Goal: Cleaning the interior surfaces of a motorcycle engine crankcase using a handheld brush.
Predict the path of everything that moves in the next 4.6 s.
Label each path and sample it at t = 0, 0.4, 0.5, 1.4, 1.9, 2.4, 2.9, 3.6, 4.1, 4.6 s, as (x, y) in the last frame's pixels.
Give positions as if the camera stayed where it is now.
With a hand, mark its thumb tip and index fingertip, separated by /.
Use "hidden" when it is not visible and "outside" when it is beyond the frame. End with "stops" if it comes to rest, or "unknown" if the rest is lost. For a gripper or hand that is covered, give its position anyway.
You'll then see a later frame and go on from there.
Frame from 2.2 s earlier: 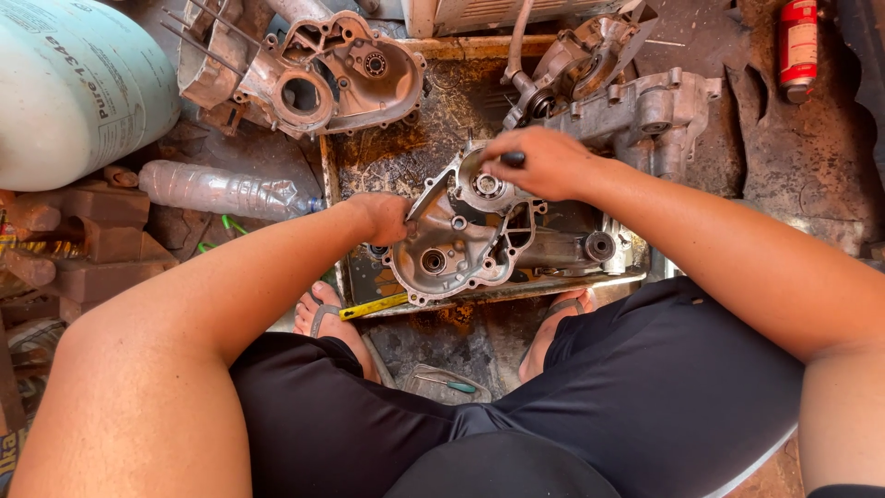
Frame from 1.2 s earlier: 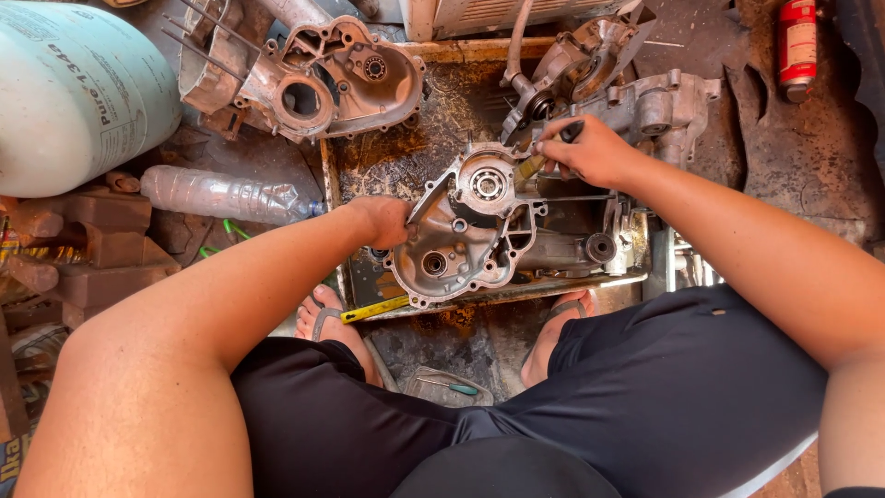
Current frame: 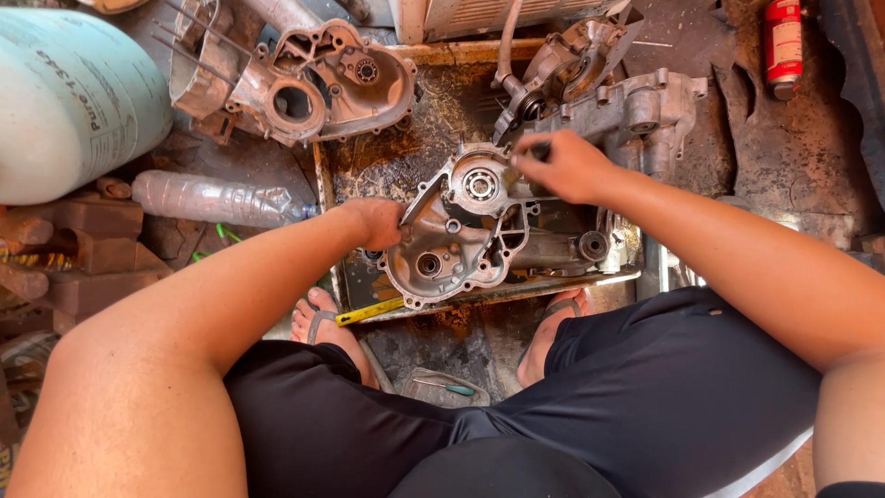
small black-handled brush: (527, 158) (461, 198) (444, 226) (429, 271) (420, 260) (415, 245) (421, 249) (431, 266) (424, 256) (417, 250)
left hand: (414, 228)/(404, 219) (410, 233)/(394, 234) (399, 242)/(392, 236) (403, 224)/(399, 226) stops
right hand: (518, 164)/(510, 172) (449, 215)/(440, 209) (443, 229)/(440, 224) (417, 282)/(426, 280) (414, 273)/(415, 271) (401, 250)/(406, 253) (408, 261)/(410, 266) (424, 277)/(430, 274) (418, 269)/(429, 269) (408, 260)/(408, 253)

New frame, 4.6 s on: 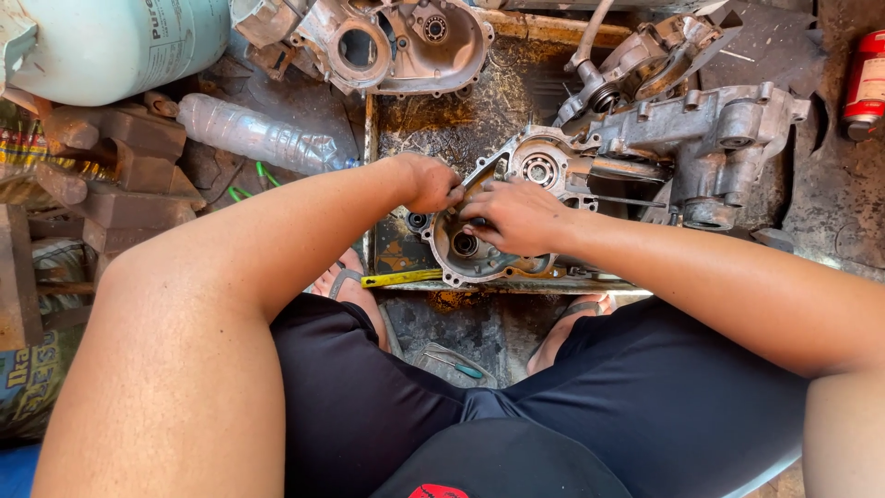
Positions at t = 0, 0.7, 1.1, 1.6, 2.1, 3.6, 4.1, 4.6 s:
small black-handled brush: (477, 221) (484, 221) (494, 240) (485, 212) (488, 224) (495, 238) (490, 251) (484, 236)
right hand: (467, 229)/(466, 222) (476, 228)/(483, 218) (489, 253)/(494, 247) (476, 223)/(480, 218) (478, 233)/(472, 225) (492, 259)/(504, 250) (478, 264)/(483, 261) (484, 248)/(493, 234)

